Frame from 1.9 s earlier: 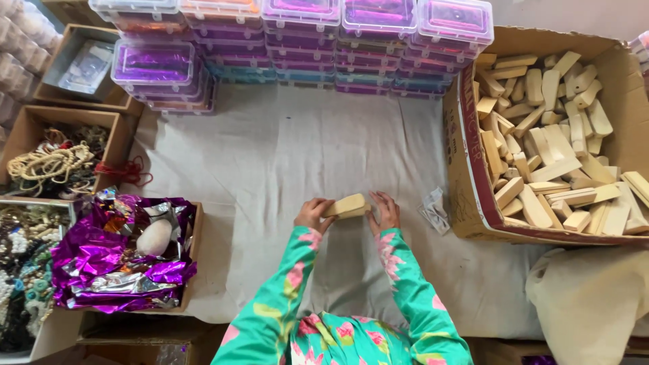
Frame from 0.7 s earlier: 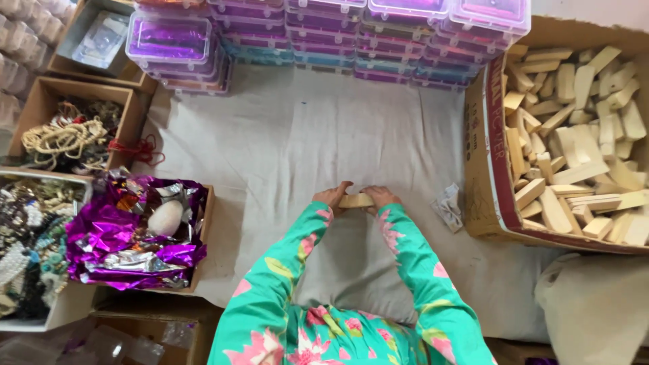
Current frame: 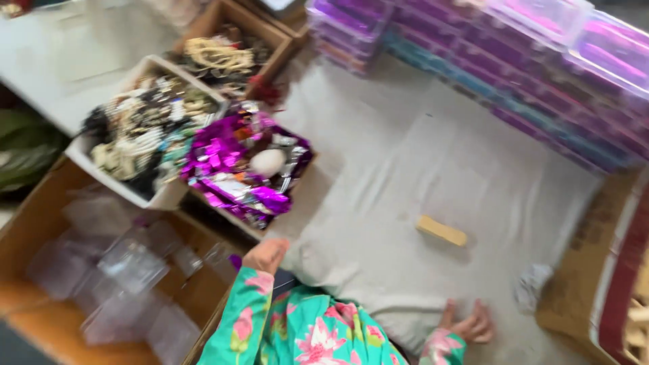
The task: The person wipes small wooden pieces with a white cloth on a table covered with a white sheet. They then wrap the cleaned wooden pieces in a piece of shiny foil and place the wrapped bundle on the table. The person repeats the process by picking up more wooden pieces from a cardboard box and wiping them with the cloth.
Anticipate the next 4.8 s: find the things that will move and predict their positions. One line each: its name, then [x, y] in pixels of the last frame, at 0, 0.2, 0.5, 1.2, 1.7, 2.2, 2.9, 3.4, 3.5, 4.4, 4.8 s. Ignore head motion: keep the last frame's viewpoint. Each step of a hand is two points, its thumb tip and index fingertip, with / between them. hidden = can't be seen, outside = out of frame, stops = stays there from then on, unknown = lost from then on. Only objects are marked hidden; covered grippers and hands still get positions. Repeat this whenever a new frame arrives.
copper and silver foil sheet: hidden hidden [265, 127] [265, 127] [275, 128] [233, 97] [259, 121] [379, 219] [400, 228] [448, 238] [440, 231]
white egg-shaped stone: [267, 162] [267, 162] [267, 162] [267, 162] [273, 161] [284, 153] [274, 164] stops
left hand: [288, 248]/[286, 243] [250, 210]/[247, 207] [239, 162]/[236, 156] [262, 154]/[256, 144] [261, 159]/[253, 143] [224, 121]/[208, 103] [238, 139]/[238, 128] [356, 219]/[364, 212] [374, 227]/[377, 215] [423, 257]/[427, 232] [402, 249]/[409, 227]
right hand: [449, 296]/[478, 298] [438, 244]/[460, 240] [349, 198]/[354, 181] [281, 167]/[274, 154] [281, 176]/[268, 146] [280, 166]/[289, 141] [304, 166]/[306, 153] [393, 241]/[399, 228] [410, 256]/[413, 245] [460, 263]/[463, 248] [475, 260]/[466, 244]

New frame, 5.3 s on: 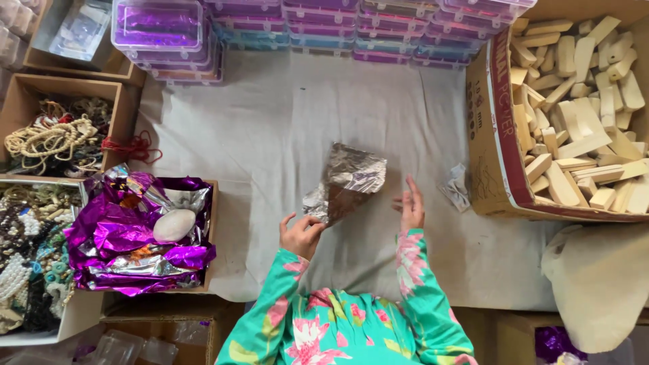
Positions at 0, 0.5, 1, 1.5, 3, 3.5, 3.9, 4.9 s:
pair of small wooden blocks: hidden [357, 189] [384, 223] [349, 186] [348, 196] [349, 202] [350, 203] [355, 207]
copper and silver foil sheet: [347, 182] [280, 183] [326, 166] [338, 167] [354, 174] stops
left hand: [321, 231]/[324, 228] [311, 229]/[306, 223] [346, 213]/[347, 209] [360, 241]/[357, 214] [331, 217]/[321, 190] [341, 209]/[337, 187] [339, 218]/[340, 192] [345, 227]/[345, 195]
right hand: [403, 192]/[407, 178] [359, 203]/[353, 179] [378, 230]/[380, 213] [346, 196]/[352, 178] [346, 210]/[344, 186] [358, 217]/[351, 189] [358, 219]/[355, 188] [361, 220]/[363, 196]

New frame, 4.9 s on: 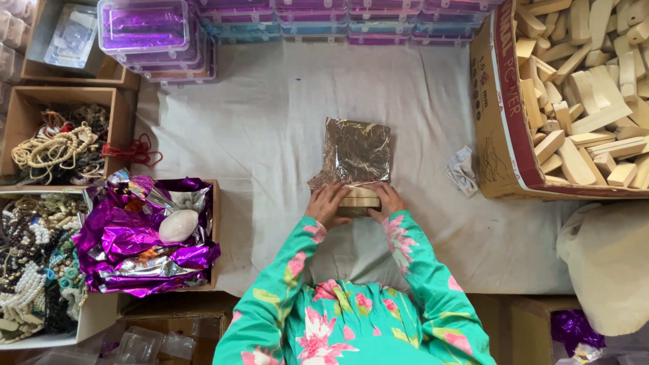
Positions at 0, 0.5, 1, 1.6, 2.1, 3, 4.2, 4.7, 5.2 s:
left hand: [349, 219]/[347, 187] [345, 216]/[347, 200] [349, 208]/[347, 201] [344, 200]/[345, 188] [345, 184]/[346, 178] [327, 192]/[325, 180] [341, 181]/[333, 177] [355, 191]/[349, 180] [338, 184]/[325, 173]
right hand: [365, 211]/[366, 186] [366, 208]/[367, 183] [360, 210]/[368, 180] [366, 204]/[366, 178] [368, 183]/[368, 173] stops

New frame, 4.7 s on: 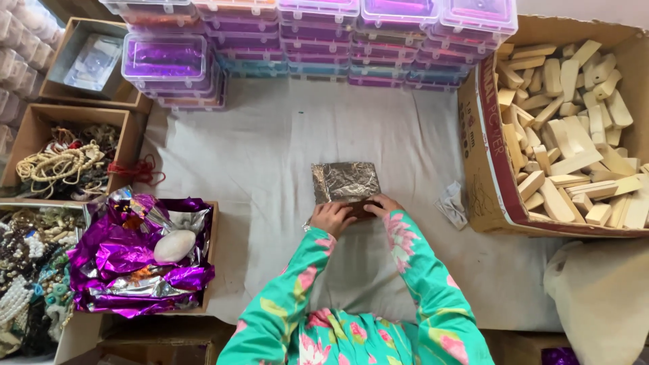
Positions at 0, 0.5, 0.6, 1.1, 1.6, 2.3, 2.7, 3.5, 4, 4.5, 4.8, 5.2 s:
left hand: [353, 217]/[348, 206] [337, 210]/[325, 198] [338, 209]/[322, 197] [350, 224]/[349, 206] [341, 218]/[348, 203] [341, 218]/[343, 190] [344, 205]/[326, 175] [335, 188]/[327, 182] [337, 198]/[327, 186] [337, 196]/[333, 190] stops
right hand: [365, 208]/[366, 203] [365, 207]/[366, 201] [365, 208]/[366, 202] [365, 207]/[365, 200] [365, 227]/[358, 201] [365, 211]/[355, 190] [365, 213]/[356, 191] [362, 213]/[355, 191] [359, 212]/[355, 183] [363, 198]/[376, 154] [366, 198]/[360, 176] [368, 194]/[364, 185]

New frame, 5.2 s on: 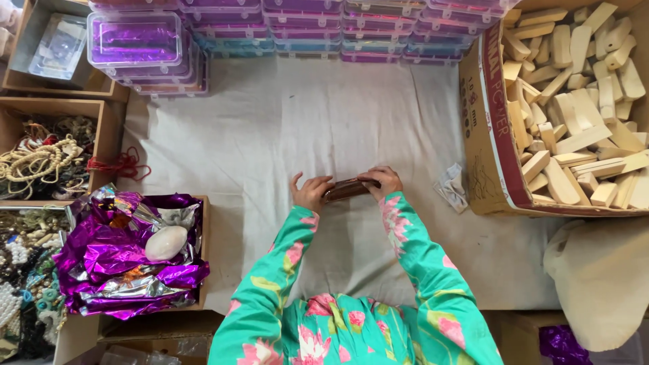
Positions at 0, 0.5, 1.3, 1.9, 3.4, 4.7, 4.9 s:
copper and silver foil sheet: [348, 189] [343, 192] [349, 191] [345, 193] [271, 127] [252, 131] [252, 131]
left hand: [329, 190]/[332, 184] [337, 204]/[335, 190] [341, 196]/[341, 184] [337, 189]/[342, 181] [261, 130]/[257, 128] [359, 231]/[361, 225] [353, 221]/[356, 217]
right hand: [365, 183]/[360, 174] [358, 203]/[355, 181] [360, 188]/[359, 182] [357, 198]/[360, 184] [380, 191]/[385, 174] [439, 191]/[440, 179] [439, 187]/[442, 179]

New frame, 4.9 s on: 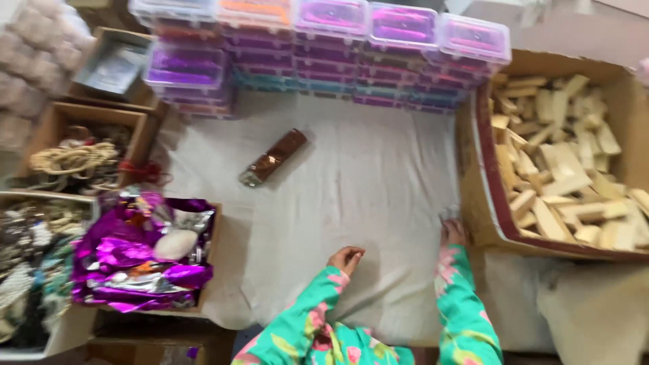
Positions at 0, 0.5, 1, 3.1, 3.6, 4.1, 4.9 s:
small white cloth: [449, 216] [376, 226] [404, 227] [363, 205] [353, 203] [356, 203] [356, 214]
left hand: [358, 253]/[361, 250] [361, 224]/[364, 220] [378, 229]/[373, 219] [350, 199]/[345, 203] [340, 195]/[332, 199] [340, 196]/[332, 203] [338, 206]/[331, 215]
right hand: [440, 228]/[442, 220] [386, 222]/[383, 216] [400, 225]/[401, 222] unknown

